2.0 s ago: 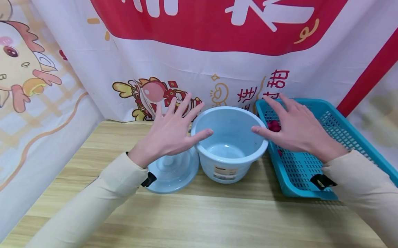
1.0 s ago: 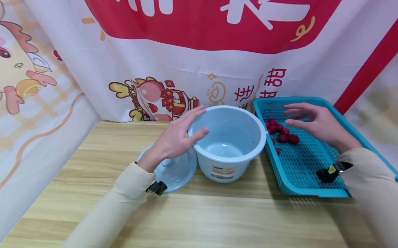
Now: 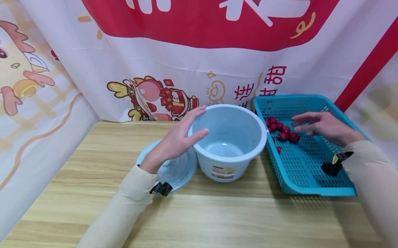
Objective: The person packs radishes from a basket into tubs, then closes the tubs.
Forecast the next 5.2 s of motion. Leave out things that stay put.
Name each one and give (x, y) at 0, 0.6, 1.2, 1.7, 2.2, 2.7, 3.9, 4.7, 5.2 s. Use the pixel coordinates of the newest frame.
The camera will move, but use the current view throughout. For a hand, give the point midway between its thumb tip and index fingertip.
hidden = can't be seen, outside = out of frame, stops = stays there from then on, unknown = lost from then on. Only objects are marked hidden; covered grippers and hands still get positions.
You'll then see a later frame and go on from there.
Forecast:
round red radish: (294, 138) (293, 137) (293, 136) (290, 128) (282, 119) (279, 109) (224, 123) (224, 126) (226, 128)
right hand: (289, 123) (289, 132) (290, 134) (286, 125) (279, 116) (279, 108) (224, 123) (221, 127) (222, 129)

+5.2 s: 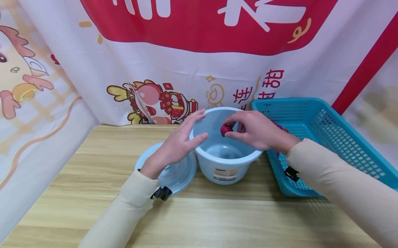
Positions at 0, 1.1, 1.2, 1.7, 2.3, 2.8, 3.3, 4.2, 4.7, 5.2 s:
round red radish: (226, 130) (222, 146) stops
right hand: (222, 132) (228, 130) (231, 128) (264, 114) (286, 116) (284, 125) (282, 131) (280, 137) (279, 138) (279, 133)

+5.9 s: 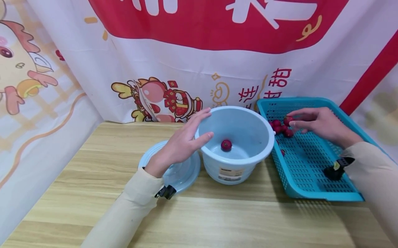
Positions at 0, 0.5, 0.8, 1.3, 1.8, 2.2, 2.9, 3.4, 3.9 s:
red radish with thin root: (289, 121) (285, 115) (276, 111) (253, 110) (235, 124) (233, 130) (233, 137) (243, 151) (243, 151)
right hand: (284, 119) (281, 113) (273, 109) (249, 110) (231, 125) (228, 132) (227, 137) stops

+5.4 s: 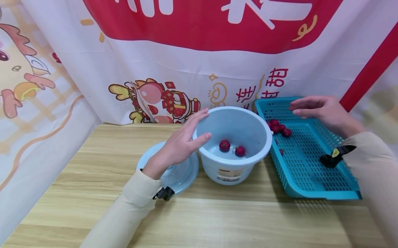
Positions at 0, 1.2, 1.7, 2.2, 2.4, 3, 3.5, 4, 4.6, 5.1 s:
small red radish: (287, 132) (286, 132) (287, 131) (289, 127) (288, 122) (286, 112) (283, 106) (266, 106) (237, 121) (232, 131)
right hand: (288, 108) (282, 128) (283, 129) (283, 125) (283, 121) (280, 109) (279, 104) (261, 103) (233, 121) (227, 132)

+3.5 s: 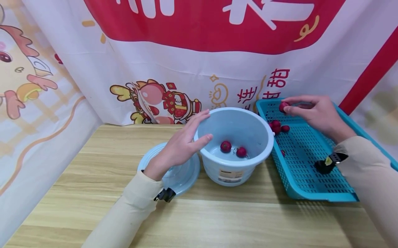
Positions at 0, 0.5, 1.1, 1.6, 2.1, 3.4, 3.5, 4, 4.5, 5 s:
small red radish: (284, 107) (267, 107) (238, 122) (233, 133) (234, 135) (231, 150) (231, 150) hidden hidden hidden
right hand: (280, 105) (263, 104) (234, 121) (228, 133) (228, 135) (229, 137) (229, 138) (237, 127) (272, 116) (288, 127)

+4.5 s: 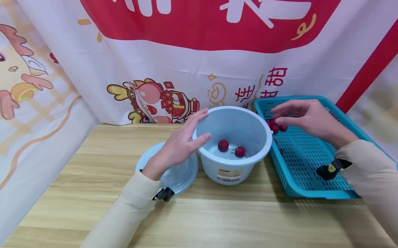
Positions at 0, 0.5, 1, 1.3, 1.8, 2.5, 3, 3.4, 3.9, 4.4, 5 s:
large red radish: (281, 151) (281, 151) (281, 151) (281, 151) (281, 150) (281, 143) (284, 126) (284, 112) (262, 114) (243, 112) (235, 116)
right hand: (270, 115) (285, 125) (278, 141) (275, 147) (273, 150) (276, 140) (280, 123) (280, 111) (258, 110) (240, 109) (232, 113)

